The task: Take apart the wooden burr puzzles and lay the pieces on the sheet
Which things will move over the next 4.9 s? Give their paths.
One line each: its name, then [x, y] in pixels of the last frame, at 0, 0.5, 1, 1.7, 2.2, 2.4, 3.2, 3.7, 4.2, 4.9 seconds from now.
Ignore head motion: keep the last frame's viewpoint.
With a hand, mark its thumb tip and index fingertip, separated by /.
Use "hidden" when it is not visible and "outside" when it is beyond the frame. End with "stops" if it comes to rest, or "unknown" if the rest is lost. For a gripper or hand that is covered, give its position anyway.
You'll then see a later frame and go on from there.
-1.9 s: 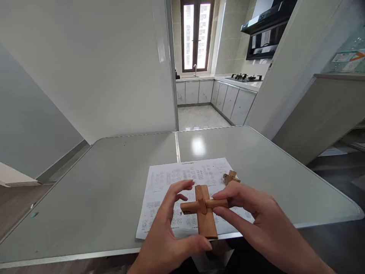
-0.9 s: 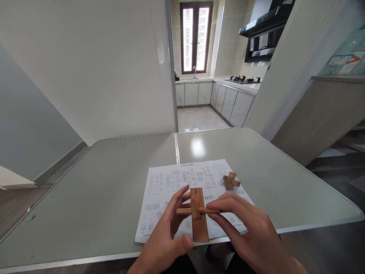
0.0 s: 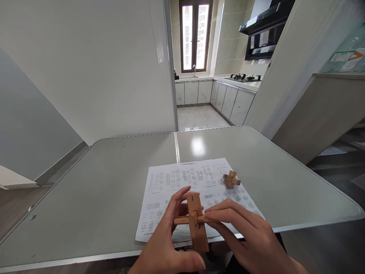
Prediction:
flat wooden piece with oval slot: [197, 224] [201, 228] [198, 223] [193, 221] [185, 202] [189, 208] [206, 214] [214, 215] [201, 211] [200, 198]
flat notched wooden piece marked 2: [194, 221] [198, 214] [198, 211] [192, 210] [191, 199] [195, 206] [209, 216] [218, 217] [206, 218] [169, 186]
flat notched wooden piece marked 3: [194, 220] [197, 220] [195, 215] [192, 214] [185, 202] [187, 204] [207, 209] [208, 211] [201, 214] [200, 200]
left hand: [207, 269]/[189, 188] [209, 267]/[192, 196] [204, 247]/[195, 199] [199, 237]/[196, 202] [173, 199]/[193, 198] [176, 210]/[193, 197] [198, 213]/[200, 223] [199, 215]/[195, 236] [213, 241]/[200, 190] [174, 193]/[164, 175]
right hand: [217, 221]/[207, 221] [214, 220]/[210, 220] [207, 216]/[207, 215] [205, 215]/[203, 219] [197, 214]/[198, 219] [198, 216]/[194, 235] [216, 225]/[215, 243] [225, 225]/[223, 242] [214, 222]/[216, 241] [209, 205]/[210, 218]

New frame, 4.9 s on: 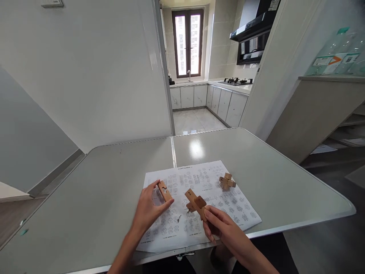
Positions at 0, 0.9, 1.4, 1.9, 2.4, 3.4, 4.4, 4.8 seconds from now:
flat wooden piece with oval slot: [196, 203] [177, 191] [160, 189] [151, 195] [167, 200] [181, 223] [170, 191] [164, 188]
flat notched wooden piece marked 3: [196, 205] [178, 191] [161, 190] [154, 195] [166, 198] [169, 229] [144, 197] [142, 199]
left hand: [171, 199]/[161, 181] [169, 194]/[171, 186] [162, 195]/[156, 183] [159, 199]/[160, 199] [163, 203]/[167, 220] [162, 226]/[163, 253] [145, 202]/[141, 219] [145, 205]/[138, 219]
right hand: [205, 210]/[207, 223] [186, 194]/[187, 207] [167, 187]/[170, 199] [163, 193]/[167, 205] [175, 196]/[169, 196] [185, 216]/[173, 220] [171, 188]/[175, 196] [165, 185]/[169, 190]

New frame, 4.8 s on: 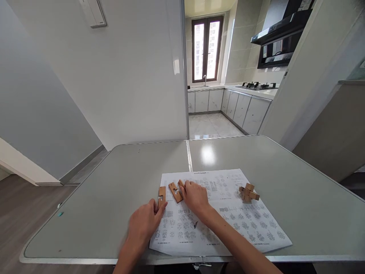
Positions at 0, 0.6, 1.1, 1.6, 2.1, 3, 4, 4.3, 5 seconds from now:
notched light wooden block: [249, 193] [249, 193] [249, 193] [249, 192] [247, 190] [214, 213] [202, 215] [201, 218] [207, 223]
notched light wooden block marked 2: [249, 193] [249, 193] [249, 193] [249, 192] [246, 189] [210, 210] [197, 213] [195, 215] [202, 223]
notched light wooden block: [249, 193] [249, 193] [249, 193] [249, 192] [247, 190] [214, 217] [201, 220] [200, 222] [205, 227]
left hand: [164, 202]/[156, 215] [184, 209]/[184, 233] [197, 212]/[194, 240] [207, 215]/[218, 234] [206, 216]/[216, 231] [200, 216]/[197, 232] [183, 206]/[186, 204] [209, 239]/[196, 199] [213, 246]/[200, 207]
right hand: [183, 186]/[186, 191] [211, 195]/[209, 193] [257, 200]/[259, 189] [255, 197]/[254, 193] [253, 197]/[252, 199] [222, 220]/[224, 229] [212, 223]/[210, 229] [209, 226]/[208, 233] [213, 225]/[208, 222]

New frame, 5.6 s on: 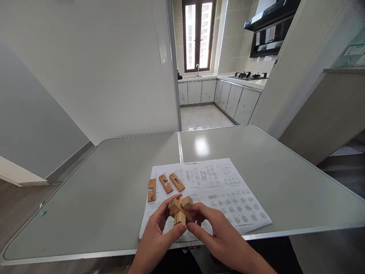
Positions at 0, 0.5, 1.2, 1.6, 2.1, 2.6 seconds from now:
notched light wooden block: [182, 209] [185, 209] [180, 206] [177, 205] [177, 205] [173, 206]
notched light wooden block marked 2: [178, 208] [179, 208] [170, 209] [177, 225] [188, 198] [177, 200]
notched light wooden block: [180, 214] [181, 214] [173, 214] [178, 231] [162, 218] [166, 209]
left hand: [185, 222]/[182, 196] [186, 219]/[180, 201] [179, 221]/[168, 202] [183, 248]/[177, 214] [168, 224]/[159, 208] [171, 213]/[161, 199]
right hand: [189, 224]/[186, 223] [192, 215]/[188, 218] [188, 209]/[186, 210] [187, 226]/[185, 225] [196, 198]/[194, 199] [184, 205]/[182, 206]

